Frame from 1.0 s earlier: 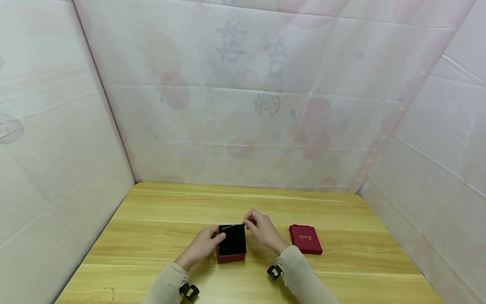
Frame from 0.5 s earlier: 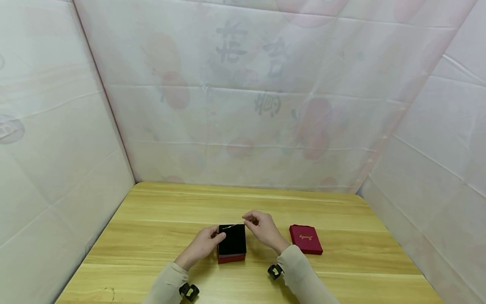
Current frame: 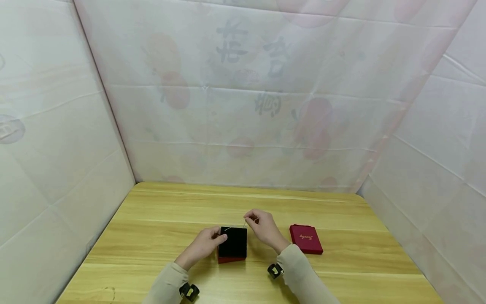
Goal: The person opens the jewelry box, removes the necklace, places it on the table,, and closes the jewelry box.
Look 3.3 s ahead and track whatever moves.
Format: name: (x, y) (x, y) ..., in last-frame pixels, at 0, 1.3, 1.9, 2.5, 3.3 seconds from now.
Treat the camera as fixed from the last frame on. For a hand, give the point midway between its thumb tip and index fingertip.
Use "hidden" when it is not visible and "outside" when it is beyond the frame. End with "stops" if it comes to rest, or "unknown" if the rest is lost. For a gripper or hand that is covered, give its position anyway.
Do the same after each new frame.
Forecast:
thin silver necklace: (238, 225) (250, 218) (255, 215) (257, 213) (259, 210)
right hand: (251, 221) (266, 202) (273, 197) (282, 194) (291, 192)

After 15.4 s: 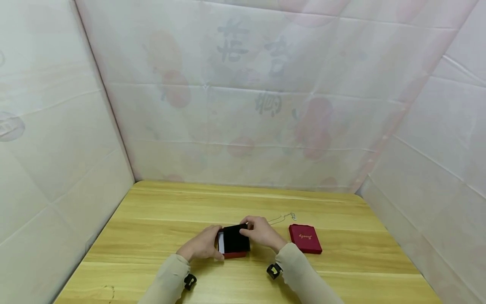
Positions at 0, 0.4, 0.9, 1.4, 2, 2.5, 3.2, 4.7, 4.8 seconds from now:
right hand: (246, 230) (244, 231) (241, 232) (240, 233) (239, 238) (240, 239) (240, 239) (236, 244) (236, 244)

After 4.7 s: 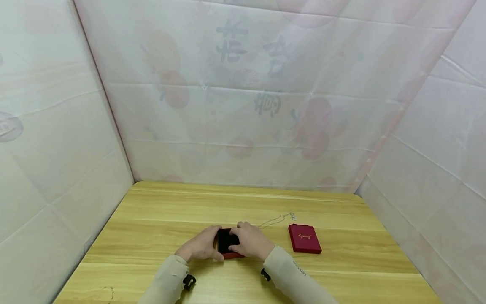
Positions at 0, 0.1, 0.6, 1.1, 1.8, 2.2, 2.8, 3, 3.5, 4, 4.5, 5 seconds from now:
right hand: (236, 244) (236, 244) (236, 246) (236, 246) (239, 240) (248, 235) (266, 233) (272, 232) (286, 233) (300, 234) (309, 237) (311, 240)

